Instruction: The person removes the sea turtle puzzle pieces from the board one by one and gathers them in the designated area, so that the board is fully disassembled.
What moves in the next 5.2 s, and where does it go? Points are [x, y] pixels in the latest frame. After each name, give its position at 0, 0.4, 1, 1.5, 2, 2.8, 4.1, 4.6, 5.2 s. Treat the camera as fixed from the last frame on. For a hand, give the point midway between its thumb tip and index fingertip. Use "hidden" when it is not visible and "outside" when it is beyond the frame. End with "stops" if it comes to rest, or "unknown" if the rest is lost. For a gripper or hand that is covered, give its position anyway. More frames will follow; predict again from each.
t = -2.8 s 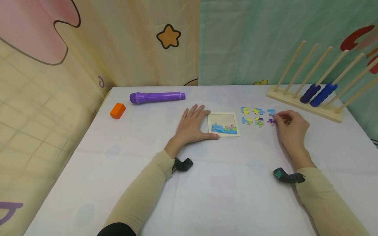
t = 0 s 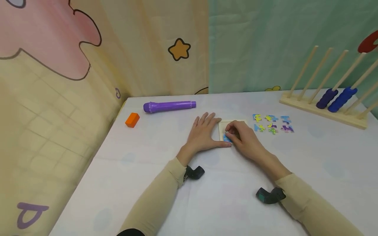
blue corner puzzle piece: [227, 138] [226, 138] [233, 132] [264, 139] [264, 140] hidden hidden [264, 140] [264, 140]
blue and green puzzle piece: [235, 137] [235, 137] [235, 137] [235, 137] [235, 137] [235, 137] [235, 136] [251, 132] [278, 137]
right hand: [226, 132] [224, 133] [234, 127] [266, 132] [266, 131] [242, 131] [240, 133] [257, 129] [283, 132]

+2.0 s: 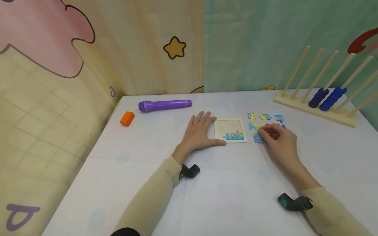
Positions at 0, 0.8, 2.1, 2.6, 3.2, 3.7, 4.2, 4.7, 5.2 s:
blue and green puzzle piece: [230, 136] [230, 136] [230, 134] [246, 130] [272, 135] [270, 138] stops
right hand: [261, 130] [237, 129] [234, 131] [251, 127] [277, 130] [278, 130] [257, 129] [236, 132] [234, 133]

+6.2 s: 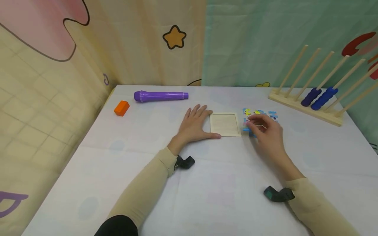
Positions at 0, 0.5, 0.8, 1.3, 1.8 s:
blue and pink puzzle piece: [246, 127] [278, 133] stops
right hand: [249, 121] [283, 126] [283, 128] [283, 127] [284, 122]

